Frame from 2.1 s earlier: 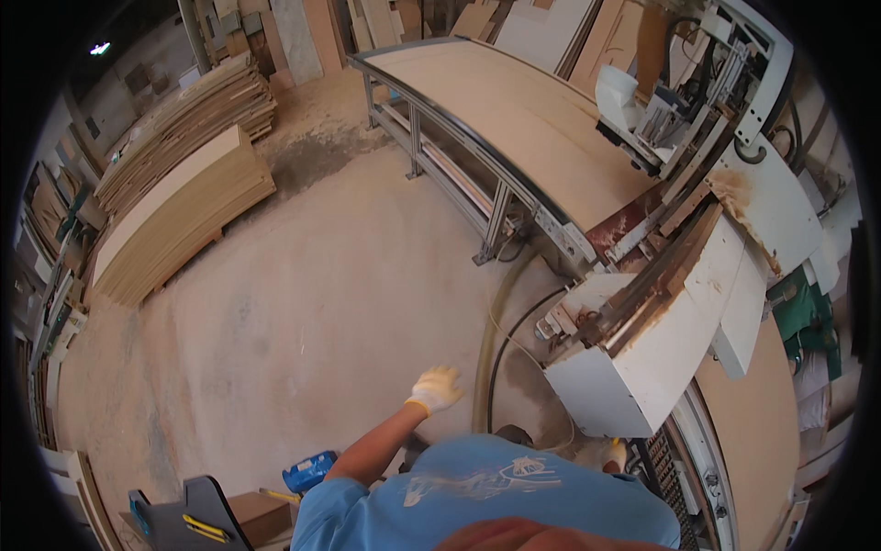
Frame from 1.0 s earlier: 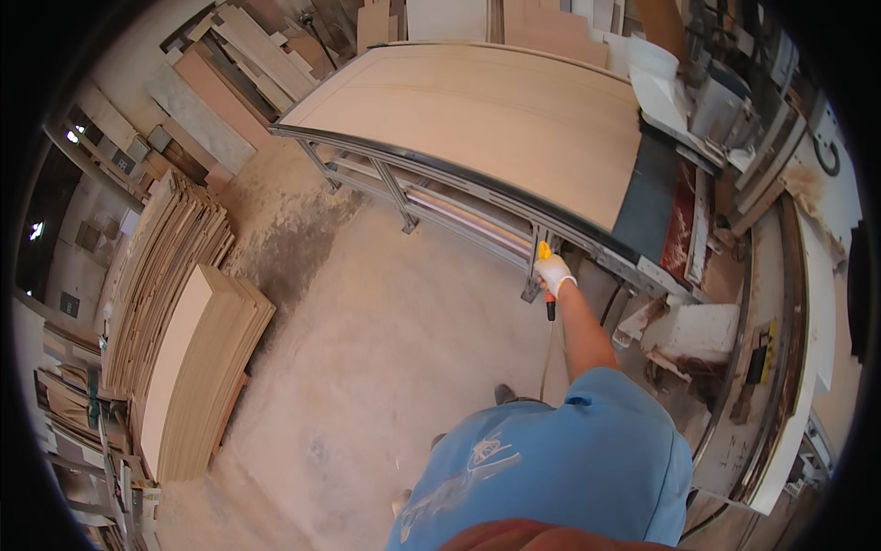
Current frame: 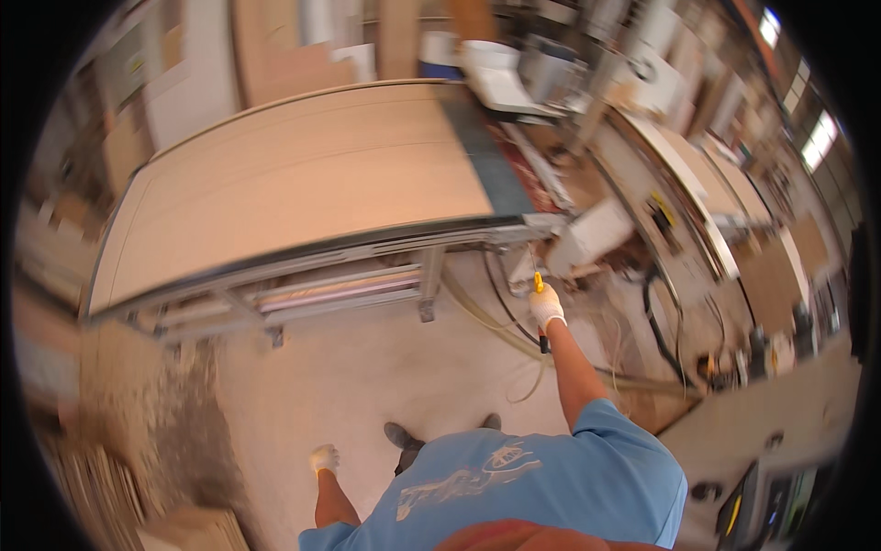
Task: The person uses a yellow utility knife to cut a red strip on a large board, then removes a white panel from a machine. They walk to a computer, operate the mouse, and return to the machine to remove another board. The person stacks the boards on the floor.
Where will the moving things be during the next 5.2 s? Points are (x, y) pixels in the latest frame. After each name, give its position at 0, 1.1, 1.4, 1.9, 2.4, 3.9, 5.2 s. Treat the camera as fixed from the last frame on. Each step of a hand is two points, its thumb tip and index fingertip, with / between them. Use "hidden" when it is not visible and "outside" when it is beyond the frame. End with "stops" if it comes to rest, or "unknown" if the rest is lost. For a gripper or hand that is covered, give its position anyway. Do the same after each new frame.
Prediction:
yellow air blow gun: (540, 293) (766, 450) hidden (826, 422) stops
left hand: (334, 441)/(336, 443) (549, 373)/(542, 368) (586, 351)/(581, 354) (576, 417)/(572, 421) (626, 461)/(621, 461) (701, 520)/(716, 516) (683, 352)/(680, 358)
right hand: (532, 296)/(532, 292) (761, 446)/(758, 448) unknown

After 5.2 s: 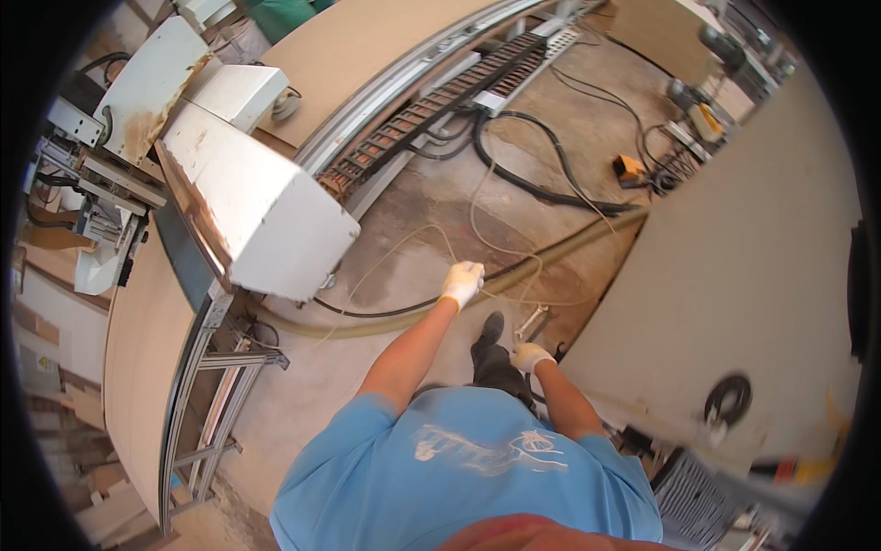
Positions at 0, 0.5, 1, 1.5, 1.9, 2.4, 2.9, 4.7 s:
left hand: (478, 266)/(481, 275) (352, 139)/(357, 140) (315, 147)/(326, 145) (325, 149)/(319, 158) (397, 112)/(392, 116) (458, 48)/(451, 49) (461, 52)/(454, 55) (568, 15)/(566, 16)
right hand: (513, 360)/(516, 354) (577, 287)/(582, 285) (548, 137)/(548, 141) (540, 108)/(543, 116) (568, 100)/(569, 107) (594, 64)/(593, 70) (568, 12)/(570, 17) outside

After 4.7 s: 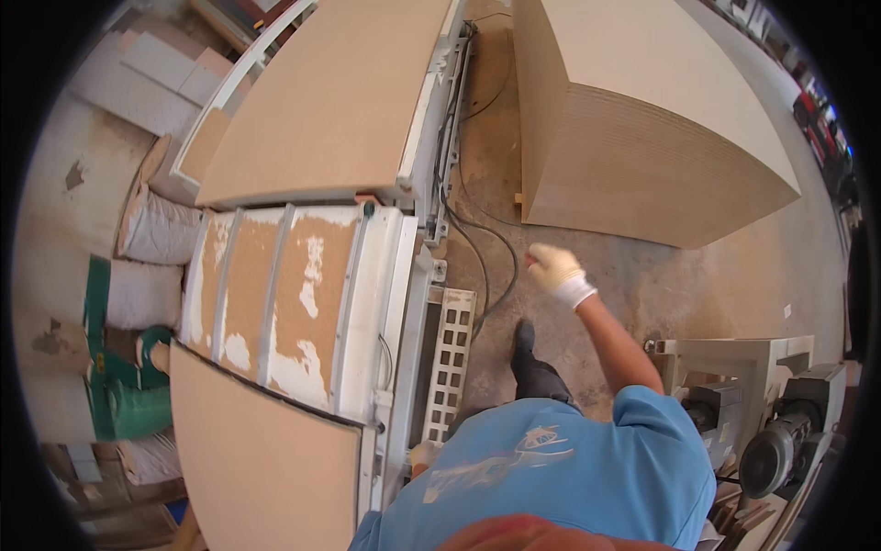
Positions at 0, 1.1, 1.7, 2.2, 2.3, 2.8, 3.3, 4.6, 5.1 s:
pair of blue and orange gloves: outside outside outside outside outside outside outside outside (657, 5)
left hand: (441, 441)/(438, 445) (393, 90)/(381, 89) (370, 78)/(360, 85) outside outside outside outside outside outside
right hand: (532, 259)/(533, 257) (644, 68)/(653, 67) outside outside outside outside outside outside (661, 5)/(666, 10)

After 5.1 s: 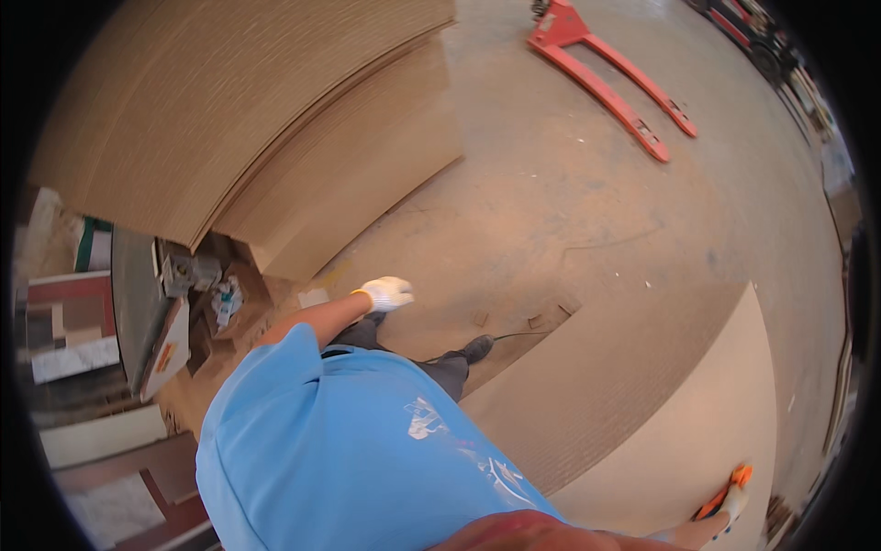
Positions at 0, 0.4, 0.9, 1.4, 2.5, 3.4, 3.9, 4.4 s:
pair of blue and orange gloves: (724, 493) (633, 316) (300, 252) (298, 237) hidden hidden hidden hidden
large tan MDF sheet: (688, 448) (688, 448) (688, 448) (688, 448) (688, 448) outside outside outside
left hand: (410, 301)/(406, 296) (482, 293)/(493, 262) (312, 246)/(319, 247) (284, 242)/(296, 244) outside outside outside outside
right hand: (734, 486)/(737, 481) (652, 305)/(646, 287) (318, 251)/(319, 225) (376, 369)/(388, 358) outside outside outside outside

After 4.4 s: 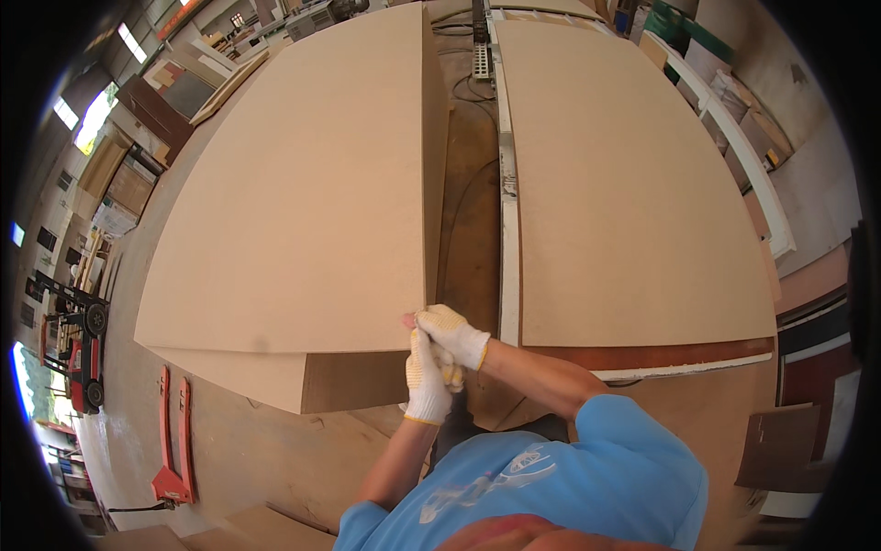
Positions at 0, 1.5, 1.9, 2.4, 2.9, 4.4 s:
large tan MDF sheet: (310, 179) (443, 210) (461, 307) (548, 336) (651, 301) (656, 225)
left hand: (413, 328)/(439, 357) (407, 454)/(425, 454) outside/(377, 550) outside (574, 503)/(571, 488) (496, 376)/(501, 393)
right hand: (405, 316)/(408, 328) (684, 305)/(673, 315) (682, 428)/(671, 433) (721, 444)/(713, 449) (752, 416)/(744, 422) (716, 367)/(706, 380)

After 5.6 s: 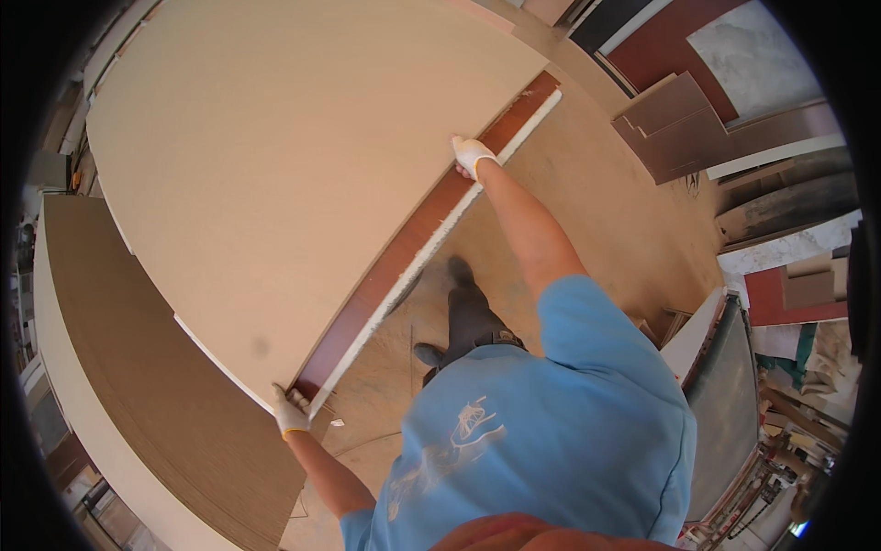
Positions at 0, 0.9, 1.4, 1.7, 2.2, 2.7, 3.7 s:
large tan MDF sheet: (289, 138) (354, 160) (334, 185) (247, 219) (194, 222) (228, 226) (214, 188)
left hand: (272, 384)/(288, 395) (253, 401)/(264, 411) (269, 400)/(271, 413) (272, 375)/(278, 391) (283, 373)/(287, 367) (238, 339)/(222, 327) (182, 272)/(169, 276)
right hand: (448, 137)/(453, 157) (531, 56)/(542, 54) (538, 60)/(537, 59) (392, 128)/(389, 119) (283, 309)/(270, 298) (346, 262)/(348, 245) (421, 216)/(439, 203)

